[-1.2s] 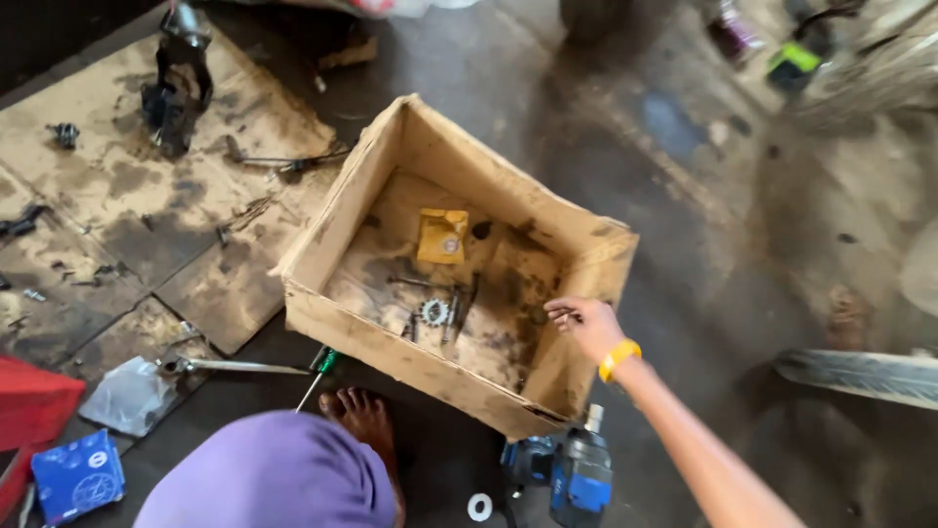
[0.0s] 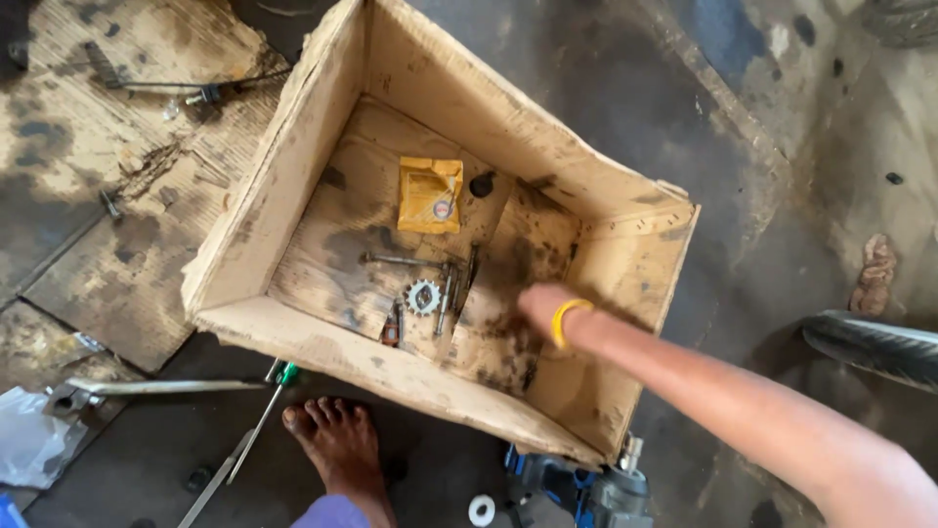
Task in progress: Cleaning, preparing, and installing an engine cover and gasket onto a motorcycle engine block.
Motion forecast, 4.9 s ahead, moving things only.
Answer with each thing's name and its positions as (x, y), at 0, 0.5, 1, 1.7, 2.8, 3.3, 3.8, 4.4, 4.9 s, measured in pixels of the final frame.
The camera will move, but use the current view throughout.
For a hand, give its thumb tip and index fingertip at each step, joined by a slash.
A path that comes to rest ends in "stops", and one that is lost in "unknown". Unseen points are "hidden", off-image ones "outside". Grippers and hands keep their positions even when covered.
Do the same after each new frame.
open cardboard box: (444, 242) (444, 242) (441, 241) (448, 249) (433, 249) (459, 243) (458, 241) (475, 245) (482, 240)
long steel bolt: (443, 304) (443, 304) (443, 304) (443, 304) (443, 304) (443, 304) (453, 302) (475, 302) (479, 316)
left hand: (357, 416)/(340, 411) (361, 430)/(347, 415) (369, 428)/(350, 413) (368, 435)/(355, 409) (371, 431)/(363, 406) (381, 424)/(367, 398) (375, 433)/(369, 397) (374, 427)/(365, 397) (379, 426)/(373, 393)
right hand: (541, 308)/(536, 307) (528, 365)/(527, 360) (586, 264)/(582, 256) (526, 362)/(528, 355) (560, 327)/(535, 300) (510, 316)/(476, 283) (504, 312)/(469, 281) (500, 305)/(491, 296) (470, 294)/(476, 282)

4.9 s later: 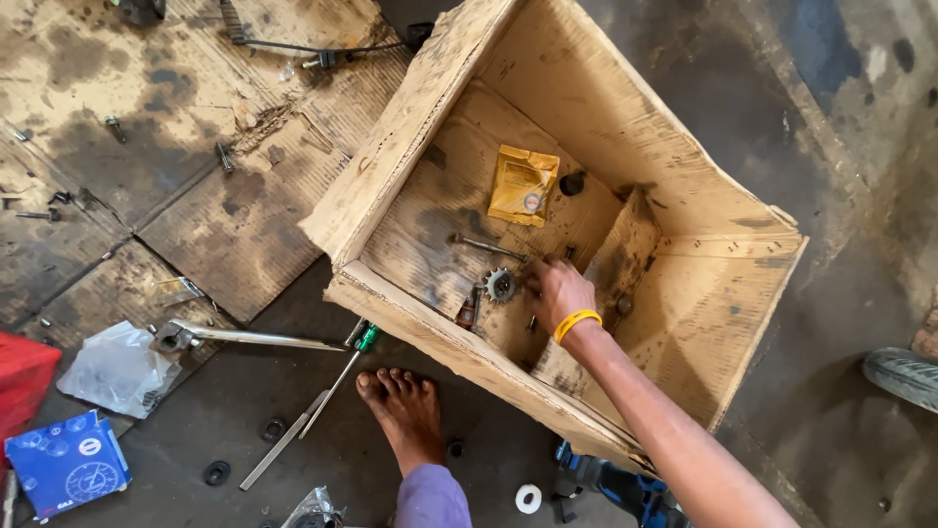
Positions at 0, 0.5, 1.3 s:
small metal sprocket: (500, 285) (488, 272) (488, 306)
right hand: (528, 289)/(533, 278) (489, 268)/(493, 249) (477, 280)/(477, 256)

